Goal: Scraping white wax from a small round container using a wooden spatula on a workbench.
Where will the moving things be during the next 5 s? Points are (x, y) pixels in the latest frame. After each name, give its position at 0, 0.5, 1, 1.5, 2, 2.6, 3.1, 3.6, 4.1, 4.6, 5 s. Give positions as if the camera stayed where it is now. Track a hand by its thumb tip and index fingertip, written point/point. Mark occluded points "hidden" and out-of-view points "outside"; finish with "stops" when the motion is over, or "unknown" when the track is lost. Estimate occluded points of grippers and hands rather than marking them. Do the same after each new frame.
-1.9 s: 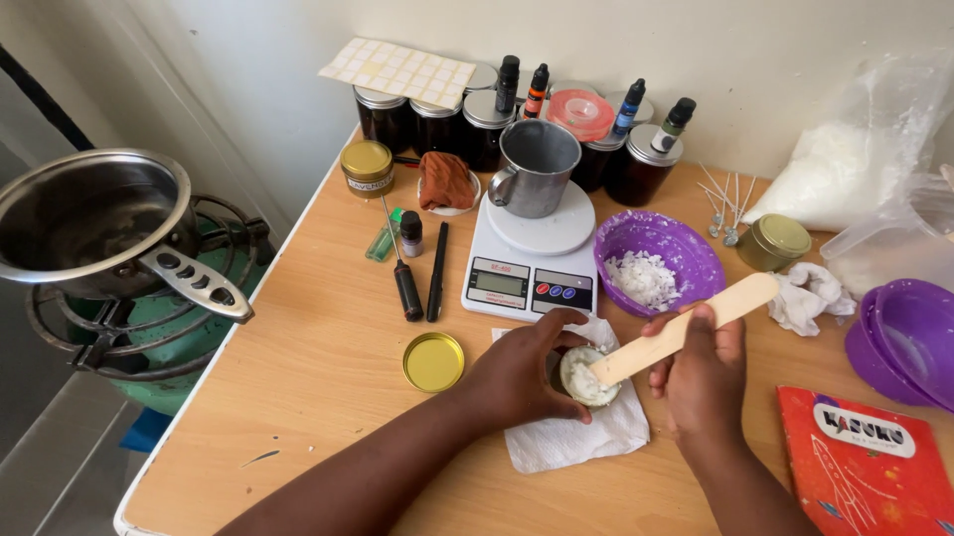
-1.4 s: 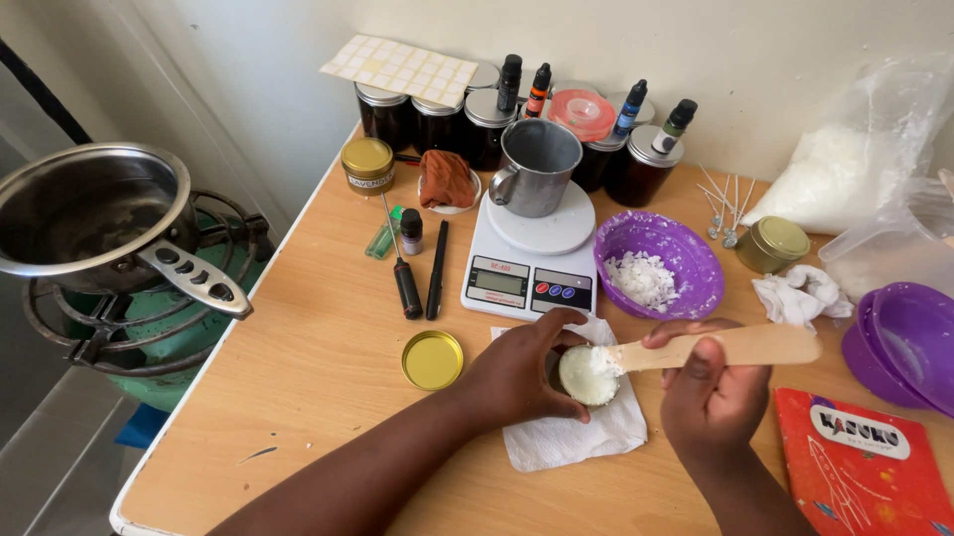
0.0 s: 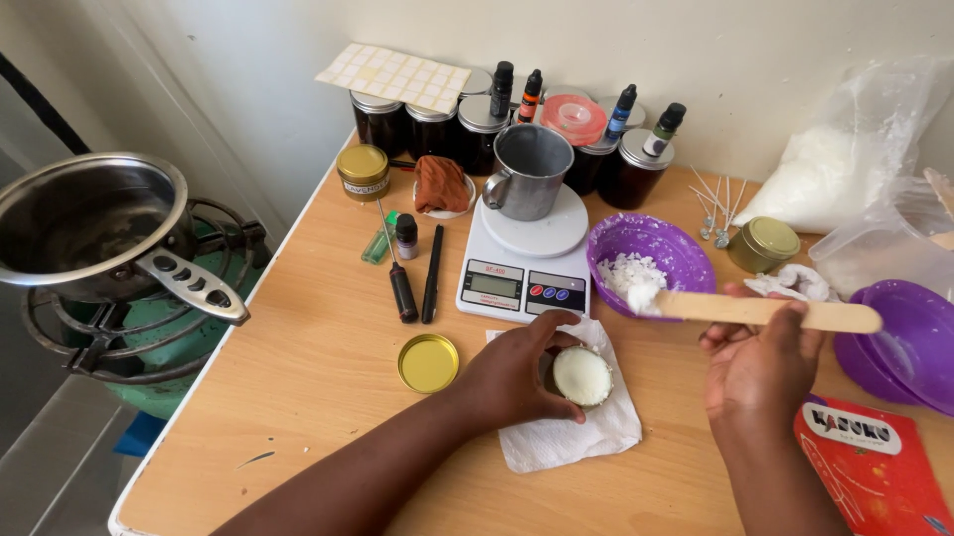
flat wooden spatula: (763, 311) (734, 299) (762, 292) (718, 314) (703, 346) (687, 318) (681, 350) (678, 324) (682, 323) (692, 349) (680, 348)
right hand: (797, 304)/(779, 302) (726, 293)/(723, 290) (783, 281)/(759, 276) (755, 291)/(728, 301) (700, 336)/(682, 336) (705, 308)/(679, 316) (672, 342)/(661, 340) (676, 313)/(653, 320) (691, 307)/(668, 317) (684, 347)/(663, 341) (675, 347)/(653, 335)

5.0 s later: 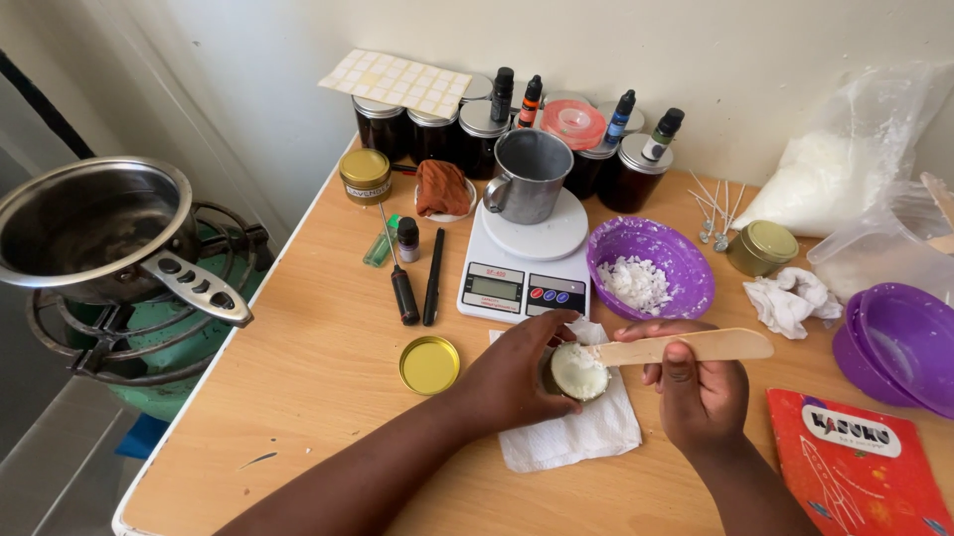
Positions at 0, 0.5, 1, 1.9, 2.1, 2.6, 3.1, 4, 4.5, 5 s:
flat wooden spatula: (678, 350) (679, 351) (679, 353) (673, 357) (674, 357) (669, 365) stops
left hand: (577, 416)/(578, 318) (584, 403)/(565, 286) (583, 411)/(567, 291) (588, 414)/(567, 294) (588, 415)/(571, 296) (586, 415)/(570, 293) (588, 415)/(567, 295) (584, 414)/(573, 312) (585, 412)/(571, 325) (583, 405)/(567, 313)
right hand: (673, 349)/(652, 337) (671, 352)/(649, 341) (668, 353)/(650, 344) (664, 354)/(643, 348) (666, 354)/(644, 345) (657, 366)/(638, 349) stops

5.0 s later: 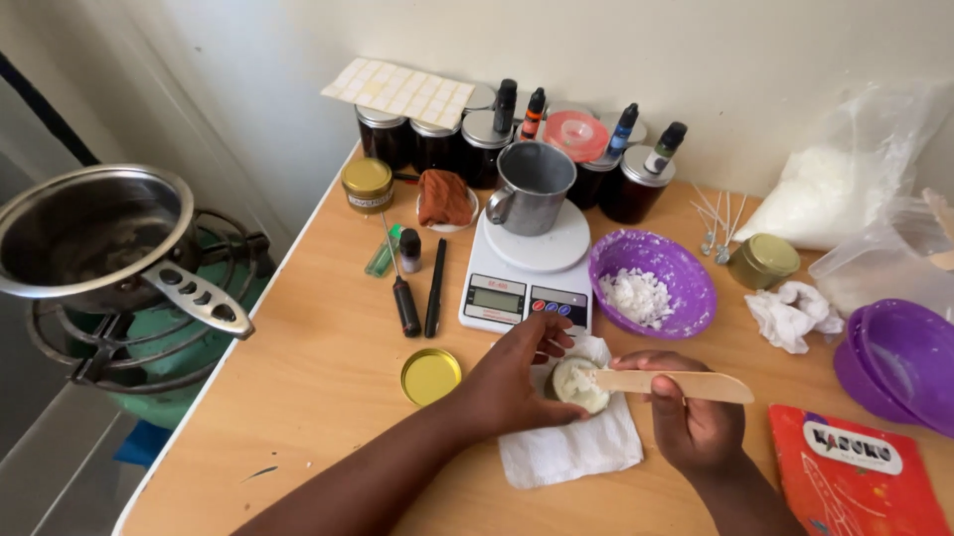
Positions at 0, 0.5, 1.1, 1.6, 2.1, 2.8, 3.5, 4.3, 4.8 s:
flat wooden spatula: (671, 384) (672, 385) (672, 383) (668, 385) (669, 386) (686, 363) (682, 360) (682, 375) (693, 366)
left hand: (584, 420)/(568, 327) (587, 405)/(568, 321) (584, 388)/(566, 318) (585, 389)/(563, 313) (582, 384)/(562, 307) (575, 377)/(567, 319) (575, 376)/(565, 315) (581, 394)/(569, 322) (587, 434)/(580, 331)
right hand: (661, 383)/(644, 367) (661, 384)/(644, 368) (660, 383)/(639, 365) (654, 383)/(639, 365) (652, 383)/(640, 366) (662, 369)/(656, 348) (695, 354)/(695, 315) (715, 369)/(703, 341) (734, 353)/(726, 332)

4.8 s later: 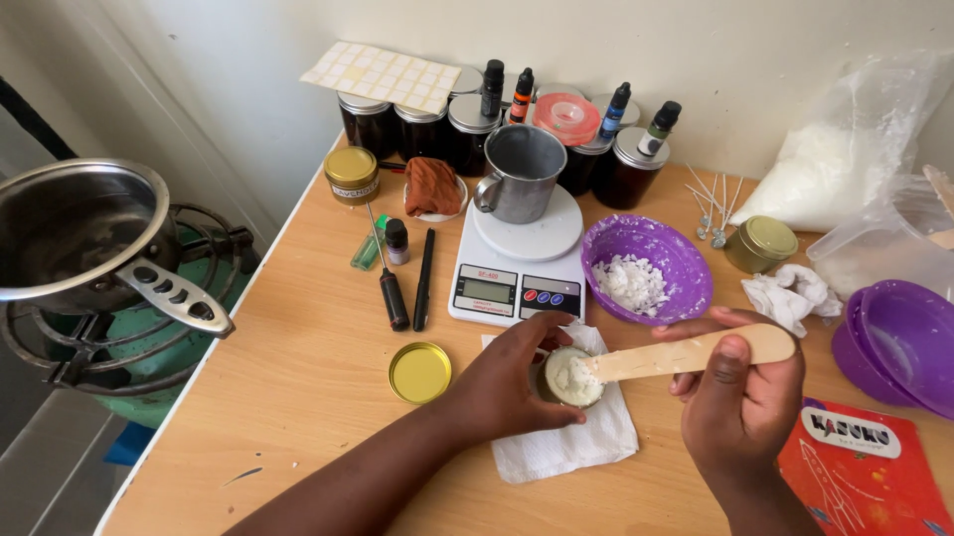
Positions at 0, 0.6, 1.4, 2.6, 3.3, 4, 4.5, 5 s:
flat wooden spatula: (689, 354) (679, 350) (713, 350) (676, 337) (663, 356) (674, 338) (765, 301) (725, 298)
right hand: (731, 341)/(723, 319) (709, 333)/(709, 328) (765, 333)/(758, 324) (736, 306)/(717, 308) (676, 347)/(671, 340) (728, 306)/(713, 311) (822, 299)/(823, 303) (749, 301)/(745, 301)

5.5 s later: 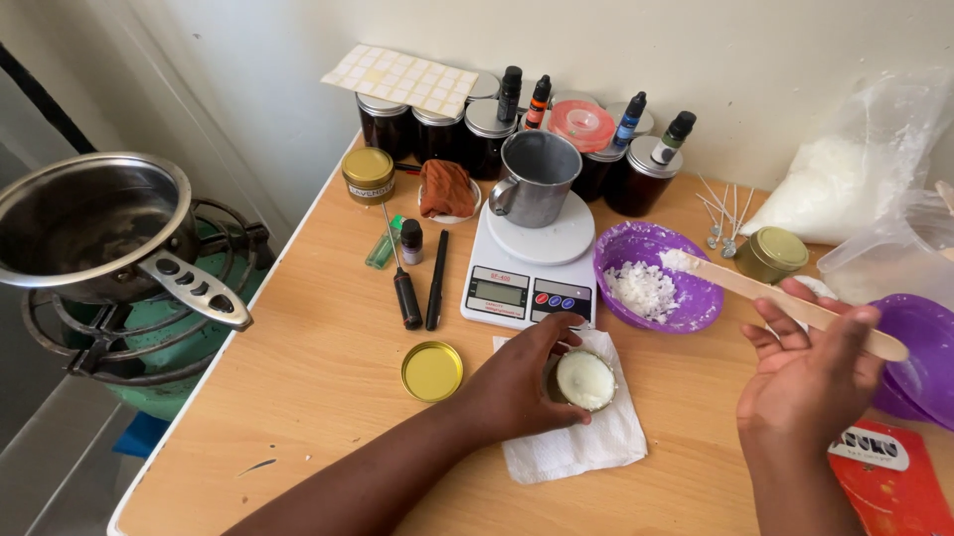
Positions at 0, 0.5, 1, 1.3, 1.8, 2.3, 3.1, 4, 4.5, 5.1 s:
flat wooden spatula: (787, 304) (737, 332) (750, 345) (751, 347) (749, 344) (722, 361) (688, 383) (697, 371) (704, 361) (714, 382)
left hand: (585, 425)/(582, 326) (590, 432)/(581, 327) (585, 434)/(571, 308) (585, 417)/(579, 308) (582, 435)/(576, 312) (583, 435)/(571, 312) (580, 427)/(577, 310) (587, 427)/(577, 314) (588, 427)/(574, 312) (583, 439)/(586, 323)
right hand: (873, 312)/(824, 303) (832, 306)/(796, 314) (839, 320)/(799, 326) (846, 324)/(805, 326) (848, 328)/(801, 323) (779, 351)/(762, 340) (694, 381)/(693, 357) (730, 374)/(704, 345) (734, 351)/(720, 332) (752, 392)/(725, 355)

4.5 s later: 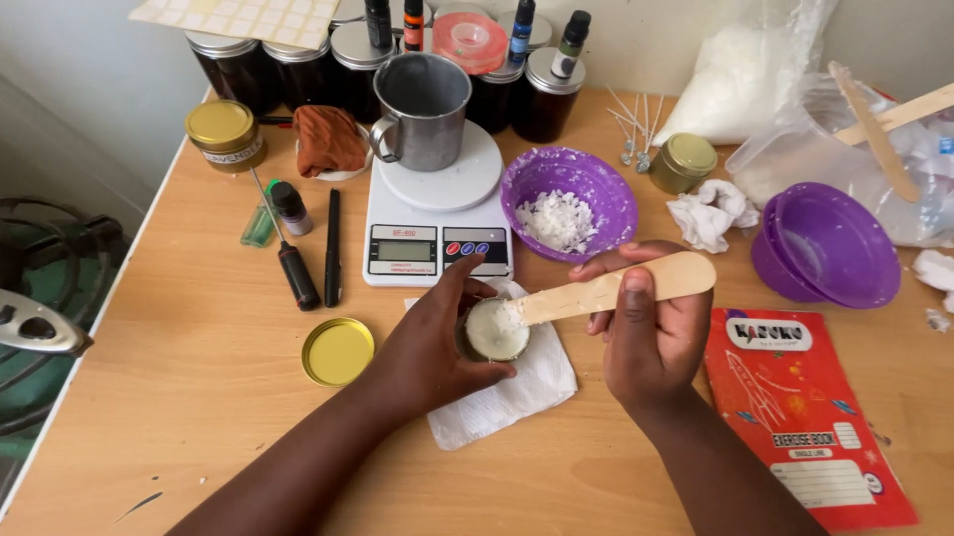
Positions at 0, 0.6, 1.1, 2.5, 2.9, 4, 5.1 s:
flat wooden spatula: (613, 292) (621, 314) (610, 285) (601, 288) (599, 275) (615, 298) (598, 289)
left hand: (512, 378)/(482, 259) (506, 392)/(496, 269) (507, 389)/(496, 276) (513, 385)/(503, 278) (506, 389)/(499, 279) (519, 386)/(501, 279) (511, 388)/(501, 287)
right hand: (640, 276)/(626, 257) (657, 319)/(632, 282) (647, 266)/(623, 253) (613, 272)/(606, 265) (623, 244)/(605, 246) (622, 285)/(619, 277) (602, 275)/(596, 270)

